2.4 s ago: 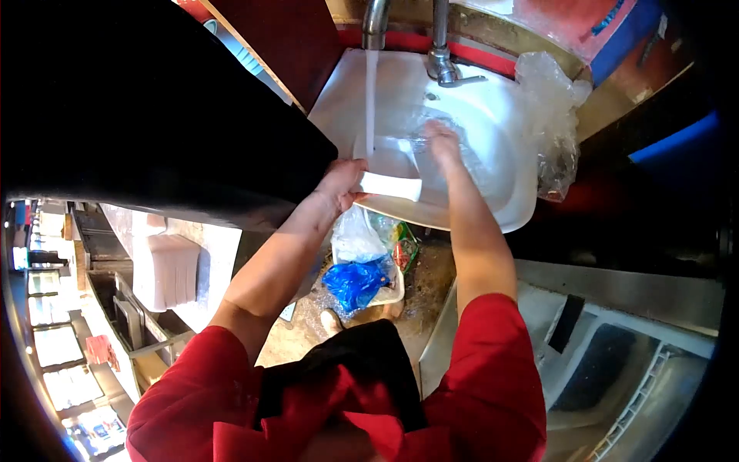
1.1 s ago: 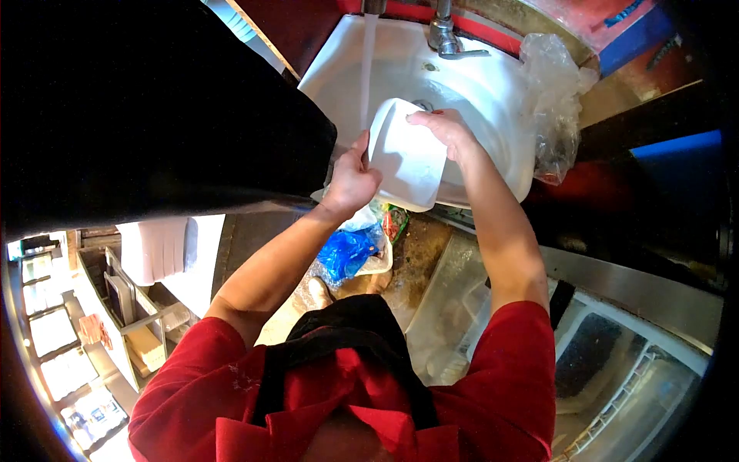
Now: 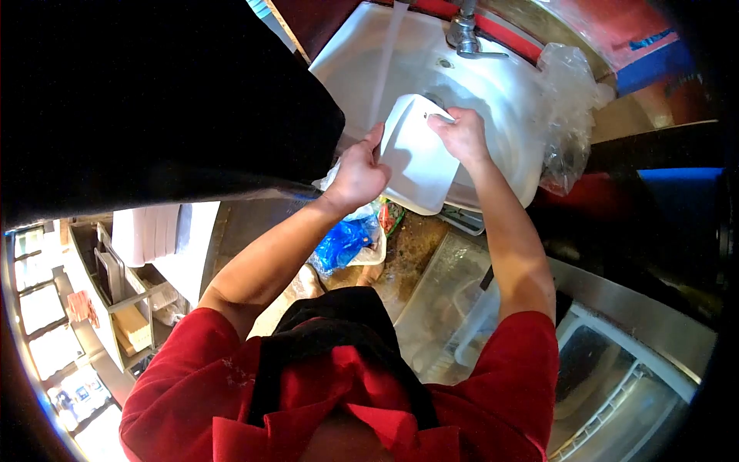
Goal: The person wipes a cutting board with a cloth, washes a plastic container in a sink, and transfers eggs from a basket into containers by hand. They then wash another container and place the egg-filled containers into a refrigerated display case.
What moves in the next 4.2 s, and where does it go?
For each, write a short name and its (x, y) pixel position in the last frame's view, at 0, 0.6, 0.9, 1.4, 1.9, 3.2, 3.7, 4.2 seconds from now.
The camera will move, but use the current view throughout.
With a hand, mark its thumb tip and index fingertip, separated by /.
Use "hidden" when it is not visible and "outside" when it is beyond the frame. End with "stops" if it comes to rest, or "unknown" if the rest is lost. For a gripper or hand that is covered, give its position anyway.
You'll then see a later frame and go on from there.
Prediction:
white plastic container: (418, 154) (418, 153) (419, 150) (418, 158) (415, 159) (413, 157) (392, 151) (397, 135)
left hand: (386, 166)/(380, 128) (380, 160)/(384, 119) (379, 159)/(385, 117) (375, 166)/(386, 124) (374, 166)/(384, 124) (370, 164)/(380, 123) (374, 141)/(378, 136) (370, 120)/(374, 120)
right hand: (427, 118)/(435, 121) (435, 117)/(442, 116) (435, 117)/(433, 114) (431, 124)/(431, 124) (420, 125)/(422, 118) (425, 125)/(419, 112) (460, 114)/(466, 111) (490, 52)/(491, 57)

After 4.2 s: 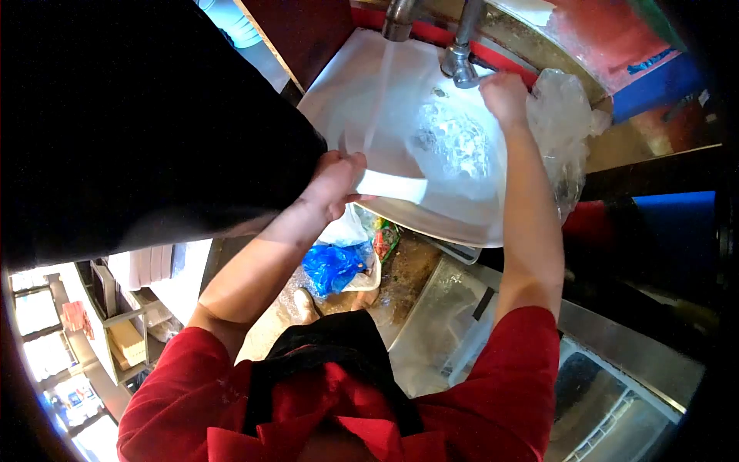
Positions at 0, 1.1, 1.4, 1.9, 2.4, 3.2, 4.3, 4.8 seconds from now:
white plastic container: (389, 171) (180, 321) (115, 304) (106, 290) (99, 246) (131, 173) (114, 175) (114, 175)
red plastic basket: hidden (173, 143) (173, 143) (173, 143) (172, 144) (109, 146) (95, 153) (100, 147)
left hand: (362, 156)/(366, 155) (154, 335)/(146, 299) (90, 291)/(96, 273) (86, 280)/(94, 270) (86, 257)/(91, 249) (117, 183)/(122, 170) (115, 192)/(102, 167) (114, 187)/(107, 167)
right hand: (484, 81)/(485, 86) (177, 335)/(180, 309) (102, 317)/(96, 297) (94, 289)/(88, 268) (162, 162)/(180, 167) (96, 164)/(96, 155) (86, 172)/(84, 175) (90, 166)/(88, 169)

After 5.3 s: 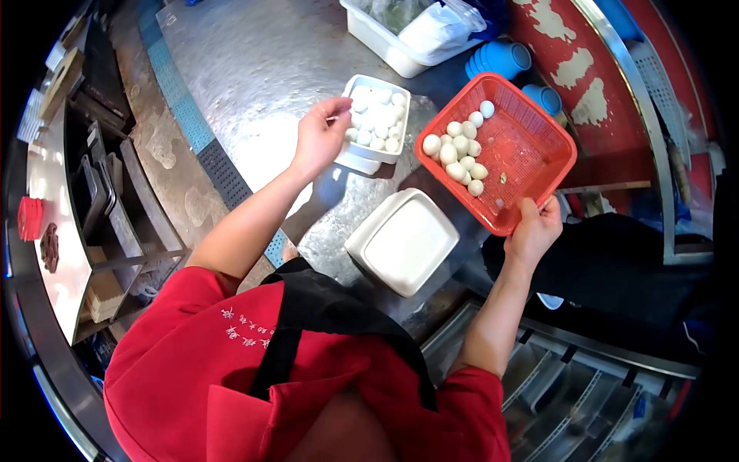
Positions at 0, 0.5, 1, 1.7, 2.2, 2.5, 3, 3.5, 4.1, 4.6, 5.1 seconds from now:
white plastic container: (406, 241) (406, 241) (406, 241) (406, 241) (406, 241) (406, 241) (413, 249) (406, 240) (406, 241) (391, 194) (334, 132)
red plastic basket: (495, 152) (479, 239) (466, 255) (493, 257) (550, 284) (506, 368) (599, 307) hidden hidden hidden hidden
left hand: (347, 114)/(349, 103) (419, 271)/(429, 197) (405, 270)/(416, 199) (406, 258)/(424, 221) (420, 234)/(429, 221) (380, 196)/(385, 184) (389, 225)/(382, 207) (384, 227)/(374, 216) (381, 223)/(376, 216) (357, 186)/(353, 188) (296, 136)/(296, 138)
right hand: (523, 196)/(532, 201) (506, 283)/(511, 291) (487, 305)/(495, 317) (502, 310)/(505, 325) (543, 339)/(542, 345) (508, 376)/(514, 371) (596, 364)/(608, 350) unknown

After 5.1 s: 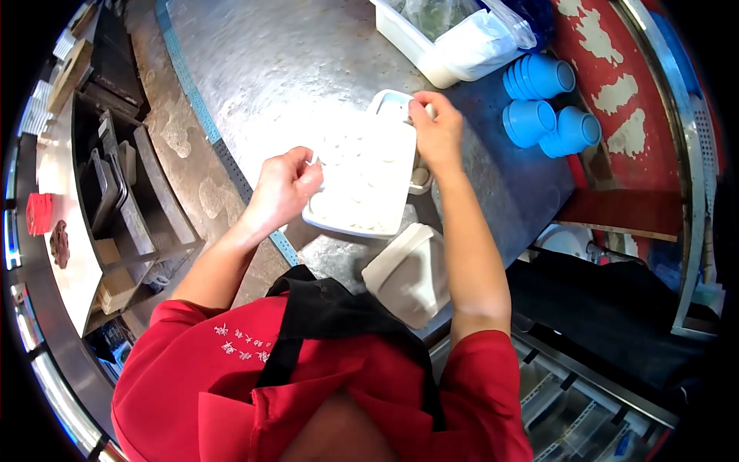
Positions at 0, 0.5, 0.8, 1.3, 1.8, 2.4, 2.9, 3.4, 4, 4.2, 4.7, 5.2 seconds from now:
white plastic container: (361, 176) (416, 131) (416, 132) (398, 131) (404, 98) (350, 114) (319, 123) (314, 134) (282, 142) (283, 136) (301, 99) (386, 107)
left hand: (316, 169)/(316, 168) (381, 119)/(372, 123) (382, 117)/(375, 105) (368, 111)/(378, 100) (374, 95)/(385, 66) (330, 127)/(336, 82) (301, 136)/(317, 95) (294, 145)/(311, 106) (256, 150)/(275, 110) (255, 146)/(273, 108) (271, 112)/(288, 80) (354, 111)/(372, 80)
right hand: (413, 106)/(417, 100) (460, 129)/(437, 125) (449, 133)/(434, 126) (432, 136)/(428, 131) (465, 100)/(446, 99) (367, 168)/(381, 161) (350, 156)/(350, 149) (319, 170)/(323, 159) (518, 260)/(519, 254) (491, 210)/(490, 204) (480, 195)/(481, 202) (446, 139)/(443, 134)

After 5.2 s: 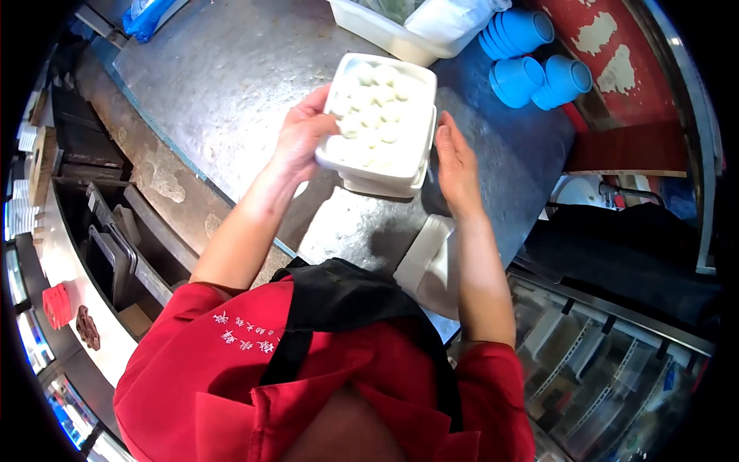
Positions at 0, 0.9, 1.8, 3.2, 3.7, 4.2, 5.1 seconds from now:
white plastic container: (387, 178) (259, 174) (269, 205) (355, 201) (344, 230) (335, 217) (336, 230)
white plastic container: (378, 118) (253, 123) (261, 160) (328, 148) (344, 167) (345, 147) (346, 169)
white plastic container: (378, 192) (378, 192) (378, 192) (378, 192) (378, 192) (342, 216) (340, 223)
left hand: (343, 127)/(351, 87) (223, 151)/(221, 112) (232, 186)/(227, 147) (276, 172)/(285, 147) (306, 177)/(317, 141) (307, 158)/(318, 123) (294, 147)/(341, 148)
right hand: (446, 131)/(439, 122) (404, 121)/(404, 115) (365, 132)/(362, 122) (497, 333)/(496, 328) (396, 179)/(404, 161) (384, 154)/(398, 131) (384, 159)/(355, 152)

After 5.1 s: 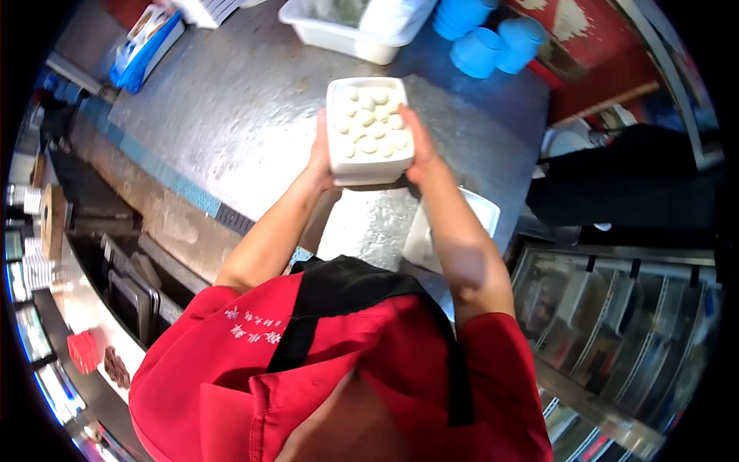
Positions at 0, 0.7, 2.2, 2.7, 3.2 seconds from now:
white plastic container: (369, 125) (529, 334) hidden outside outside
glass refrigerator door: hidden outside outside (531, 400) (531, 400)
right hand: (400, 108)/(375, 113) (564, 350)/(557, 307) outside outside outside

